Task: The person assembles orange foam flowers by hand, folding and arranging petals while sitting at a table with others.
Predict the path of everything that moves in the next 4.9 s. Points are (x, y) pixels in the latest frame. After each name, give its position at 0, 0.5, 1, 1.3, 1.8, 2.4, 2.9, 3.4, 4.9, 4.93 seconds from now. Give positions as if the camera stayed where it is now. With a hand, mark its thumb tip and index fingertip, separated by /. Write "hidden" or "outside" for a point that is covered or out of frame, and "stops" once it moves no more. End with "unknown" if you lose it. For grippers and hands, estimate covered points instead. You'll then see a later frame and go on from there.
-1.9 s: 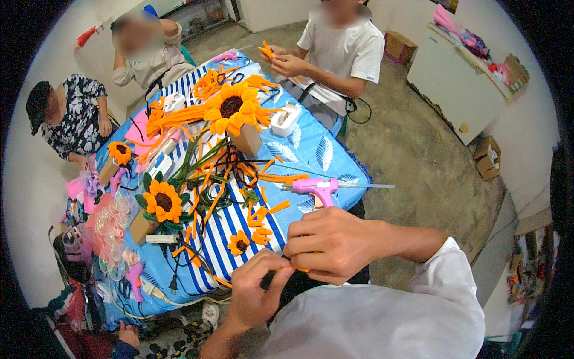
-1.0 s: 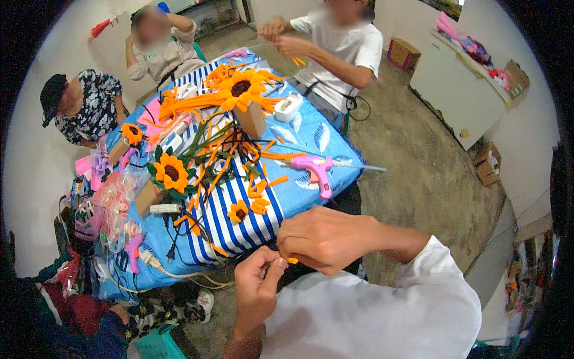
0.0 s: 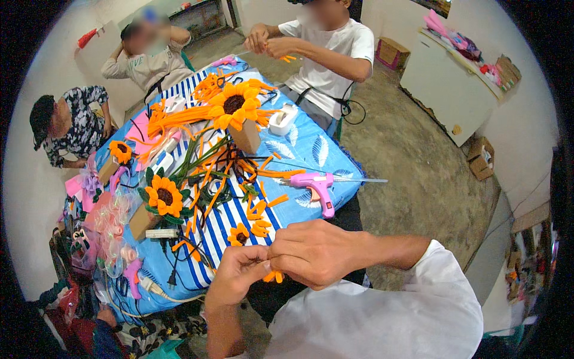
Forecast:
small orange pipe-cleaner petal: (273, 275) (285, 268) (283, 273) (282, 276) (275, 275) (272, 249) (266, 258) (252, 266) (253, 232) (257, 231)
left hand: (267, 263)/(276, 266) (281, 267)/(280, 267) (294, 271)/(289, 260) (275, 287)/(268, 282) (274, 276)/(277, 272) (275, 259)/(271, 256) (259, 263)/(259, 260) (255, 268)/(248, 264) (248, 229)/(246, 229) (250, 230)/(248, 230)
right hand: (287, 274)/(281, 264) (296, 264)/(277, 262) (295, 249)/(295, 251) (270, 263)/(274, 274) (286, 274)/(283, 267) (283, 256)/(287, 251) (276, 260)/(274, 252) (261, 266)/(258, 260) (261, 231)/(264, 231) (263, 231)/(265, 230)

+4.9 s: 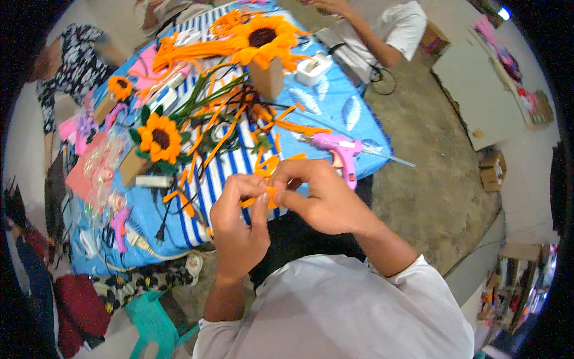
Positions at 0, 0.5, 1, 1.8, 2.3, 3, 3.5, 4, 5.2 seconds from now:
small orange pipe-cleaner petal: (270, 195) (253, 207) (254, 227) (267, 225) (260, 220) (242, 210) (257, 198) (257, 204) (274, 230)
left hand: (262, 192)/(260, 193) (253, 210)/(248, 205) (255, 229)/(243, 229) (264, 231)/(254, 231) (257, 227)/(246, 224) (243, 215)/(230, 214) (257, 199)/(247, 196) (258, 208)/(251, 206) (263, 227)/(264, 222)
right hand: (277, 196)/(280, 196) (266, 210)/(268, 204) (264, 233)/(266, 225) (275, 233)/(278, 225) (269, 229)/(271, 217) (255, 218)/(253, 205) (260, 209)/(263, 203) (271, 211)/(270, 202) (285, 229)/(284, 226)

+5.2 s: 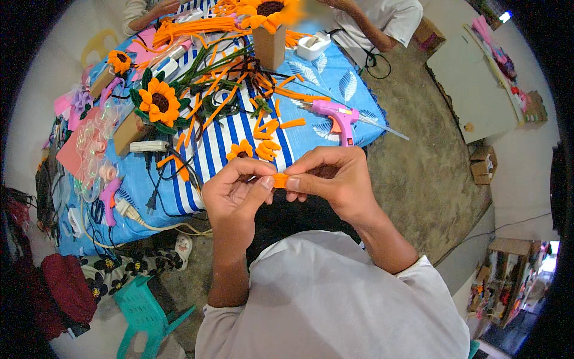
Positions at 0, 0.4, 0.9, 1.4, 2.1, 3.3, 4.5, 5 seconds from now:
small orange pipe-cleaner petal: (279, 180) (283, 179) (275, 166) (277, 170) (286, 174) (277, 177) (262, 167) (265, 169)
left hand: (267, 178)/(268, 172) (275, 181)/(269, 172) (266, 170)/(258, 164) (275, 179)/(267, 169) (282, 179)/(277, 171) (274, 184)/(269, 168) (256, 177)/(249, 167) (261, 174)/(259, 164)
right hand: (290, 179)/(289, 177) (291, 178)/(284, 168) (289, 177)/(288, 155) (295, 179)/(287, 169) (298, 170)/(295, 165) (288, 176)/(283, 169) (274, 170)/(269, 167) (276, 169)/(273, 163)

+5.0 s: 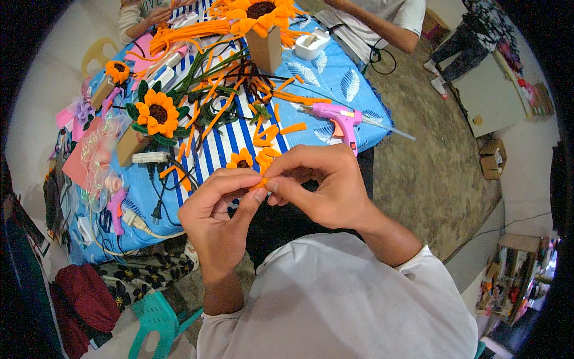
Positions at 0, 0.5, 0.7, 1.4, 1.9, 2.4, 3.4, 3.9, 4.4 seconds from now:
small orange pipe-cleaner petal: (262, 183) (264, 182) (268, 178) (272, 187) (277, 182) (289, 187) (281, 177) (297, 202) (297, 193)
left hand: (258, 188)/(255, 179) (259, 185)/(250, 173) (263, 185)/(256, 177) (263, 189)/(258, 178) (266, 176)/(263, 169) (278, 190)/(279, 179) (271, 175)/(271, 174) (290, 202)/(291, 197) (289, 192)/(287, 192)
right hand: (273, 183)/(270, 177) (275, 188)/(266, 174) (277, 179)/(271, 174) (282, 185)/(271, 176) (284, 182)/(283, 176) (291, 191)/(294, 183) (287, 186)/(288, 184) (296, 206)/(305, 194) (300, 199)/(303, 191)

